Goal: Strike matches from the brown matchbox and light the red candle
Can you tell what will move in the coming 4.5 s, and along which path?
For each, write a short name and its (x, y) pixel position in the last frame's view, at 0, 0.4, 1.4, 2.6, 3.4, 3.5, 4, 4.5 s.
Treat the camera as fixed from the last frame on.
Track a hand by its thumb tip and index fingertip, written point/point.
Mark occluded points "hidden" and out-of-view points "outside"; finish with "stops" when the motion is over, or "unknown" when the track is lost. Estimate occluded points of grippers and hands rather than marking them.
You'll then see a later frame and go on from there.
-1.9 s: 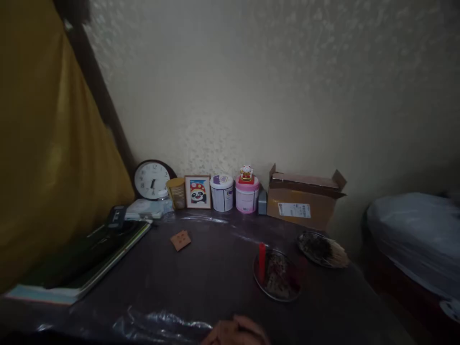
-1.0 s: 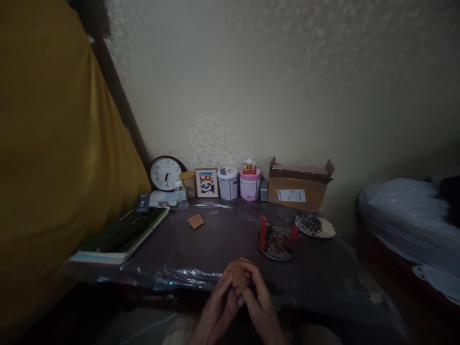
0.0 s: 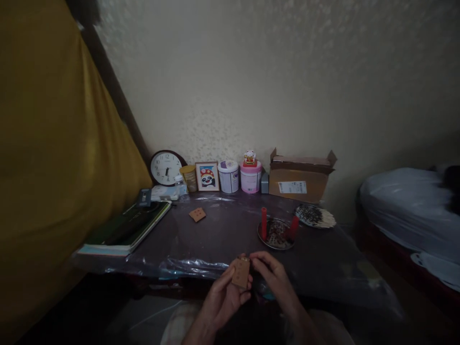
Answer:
brown matchbox: (241, 272) (245, 281) (244, 287) (245, 287) (247, 288) (247, 288) (245, 283) (242, 273)
wooden matchstick: hidden hidden hidden (258, 265) (255, 265) (256, 265) (265, 256) hidden
left hand: (235, 268)/(244, 258) (239, 273)/(250, 269) (238, 276)/(251, 266) (239, 278)/(248, 262) (242, 281)/(250, 263) (241, 280)/(250, 262) (239, 277)/(247, 259) (235, 270)/(240, 251)
right hand: (253, 259)/(250, 259) (253, 260)/(253, 265) (258, 269)/(254, 275) (263, 259)/(264, 264) (260, 258)/(261, 264) (261, 258)/(261, 262) (271, 251)/(272, 257) (248, 282)/(248, 255)

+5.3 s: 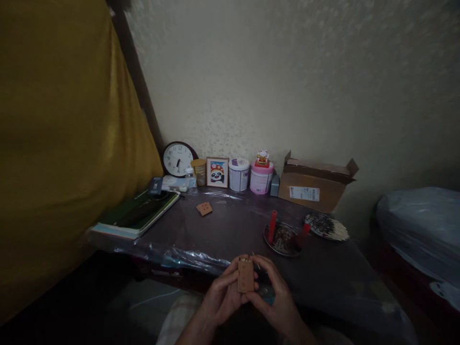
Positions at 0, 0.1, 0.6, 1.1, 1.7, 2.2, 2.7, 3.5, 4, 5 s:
brown matchbox: (246, 275) (246, 276) (250, 270) (249, 269) (245, 265) (247, 265) (247, 265) (248, 269) (244, 281) (246, 284)
wooden matchstick: hidden hidden hidden hidden (265, 263) (258, 262) (257, 264) hidden hidden (257, 277)
left hand: (239, 270)/(247, 258) (240, 270)/(248, 260) (246, 279)/(247, 255) (246, 282)/(248, 258) (241, 272)/(244, 259) (243, 272)/(244, 260) (242, 270)/(244, 263) (242, 275)/(243, 272) (238, 293)/(240, 283) (239, 289)/(240, 285)
right hand: (251, 289)/(253, 260) (253, 288)/(253, 262) (254, 280)/(257, 259) (256, 277)/(258, 258) (270, 266)/(265, 263) (266, 268)/(260, 263) (263, 272)/(257, 266) (261, 276)/(256, 270) (259, 290)/(254, 280) (273, 289)/(267, 284)

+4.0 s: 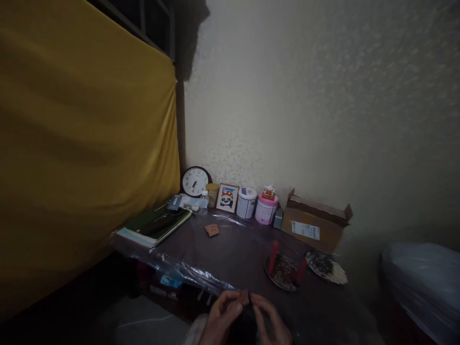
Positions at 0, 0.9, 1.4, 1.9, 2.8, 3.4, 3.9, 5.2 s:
brown matchbox: (245, 297) (247, 298) (248, 296) (243, 300) (235, 308) (235, 309) hidden (248, 254)
wooden matchstick: hidden (257, 295) (273, 290) (279, 283) (288, 273) (292, 265) (291, 255) (284, 244)
right hand: (257, 308)/(253, 301) (269, 307)/(264, 302) (278, 295)/(274, 294) (289, 288)/(287, 286) (297, 278)/(294, 278) (302, 269)/(299, 269) (300, 257)/(296, 258) (291, 247)/(290, 251)

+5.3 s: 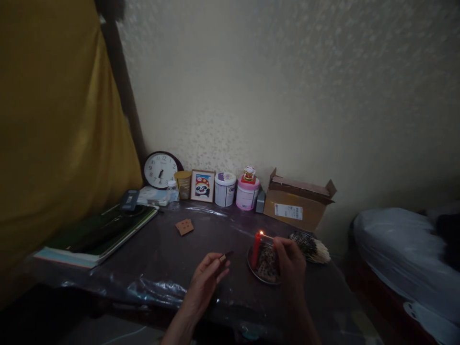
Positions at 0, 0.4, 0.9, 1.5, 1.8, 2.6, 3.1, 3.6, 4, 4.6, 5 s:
brown matchbox: (225, 256) (225, 257) (225, 258) (225, 258) (224, 257) (200, 250) (199, 250) (202, 251) (203, 251) (205, 252) (221, 272)
wooden matchstick: (267, 237) (265, 236) (265, 236) (265, 236) (269, 234) (238, 270) (302, 259) (337, 266) (323, 256) hidden hidden
left hand: (218, 260)/(221, 257) (218, 261)/(221, 258) (218, 260)/(221, 258) (218, 261)/(221, 258) (217, 260)/(220, 258) (192, 255)/(193, 252) (192, 256)/(193, 252) (195, 257)/(195, 253) (195, 256)/(197, 252) (198, 258)/(199, 253) (216, 274)/(218, 271)
right hand: (276, 240)/(275, 244) (273, 239)/(271, 243) (272, 239)/(271, 242) (273, 239)/(272, 243) (279, 239)/(277, 243) (245, 270)/(246, 278) (312, 262)/(313, 268) (343, 270)/(339, 270) (329, 260)/(326, 262) (335, 257)/(331, 258) (257, 290)/(255, 297)

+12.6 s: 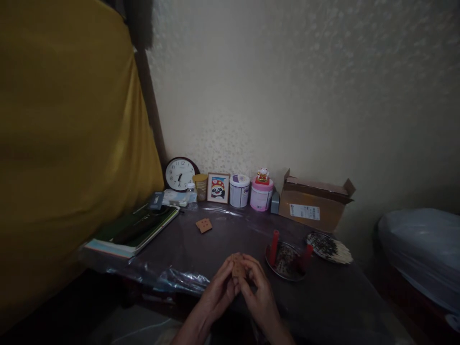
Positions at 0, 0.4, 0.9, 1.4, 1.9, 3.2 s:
brown matchbox: (239, 268) (240, 267) (240, 266) (238, 269) (243, 281) (242, 289)
left hand: (232, 263)/(238, 256) (234, 263)/(240, 253) (234, 263)/(240, 252) (233, 264)/(241, 255) (237, 272)/(248, 266) (238, 277)/(249, 277)
right hand: (240, 275)/(238, 264) (242, 276)/(239, 263) (241, 272)/(241, 262) (250, 266)/(248, 261) (252, 265)/(253, 272) (252, 277)/(248, 282)

